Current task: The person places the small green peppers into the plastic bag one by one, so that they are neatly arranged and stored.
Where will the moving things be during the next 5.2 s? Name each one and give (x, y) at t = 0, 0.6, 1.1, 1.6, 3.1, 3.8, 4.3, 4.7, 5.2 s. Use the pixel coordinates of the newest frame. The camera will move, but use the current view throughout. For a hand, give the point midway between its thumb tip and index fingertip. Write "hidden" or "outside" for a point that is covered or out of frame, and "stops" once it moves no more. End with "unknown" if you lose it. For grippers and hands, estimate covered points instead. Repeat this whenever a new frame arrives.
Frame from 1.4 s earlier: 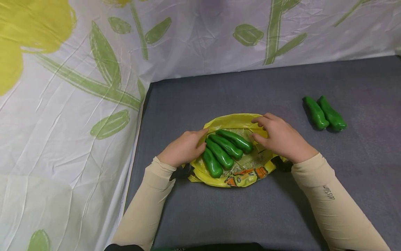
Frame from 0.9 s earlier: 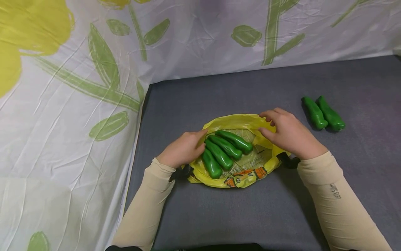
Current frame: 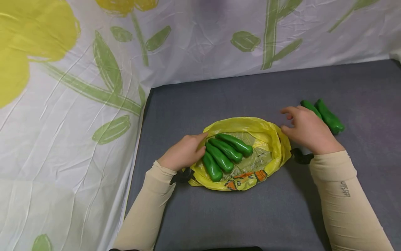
small green pepper: (313, 109) (313, 109) (313, 109) (311, 112) (293, 116) (288, 116) (287, 113) (281, 113) (263, 124)
right hand: (276, 119) (294, 114) (307, 114) (308, 116) (293, 120) (287, 120) (286, 118) (279, 119) (263, 128)

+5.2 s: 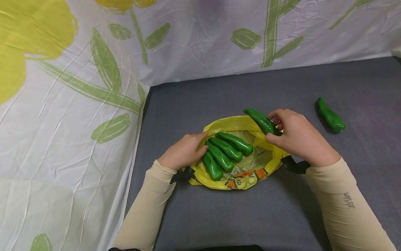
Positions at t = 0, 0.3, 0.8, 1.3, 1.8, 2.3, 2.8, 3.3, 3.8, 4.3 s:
small green pepper: (263, 123) (252, 130) (246, 136) (247, 138) (247, 137) (250, 140) stops
right hand: (263, 127) (253, 134) (248, 139) (249, 141) (248, 139) (254, 133) (265, 125) (277, 119) (299, 114) (317, 111)

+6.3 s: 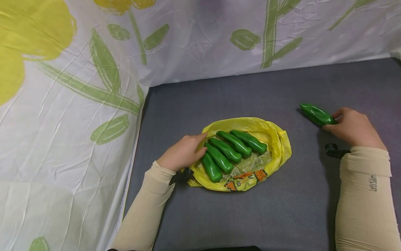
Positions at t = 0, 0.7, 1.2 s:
small green pepper: (319, 116) (311, 119) (297, 120)
right hand: (328, 123) (318, 124) (303, 123)

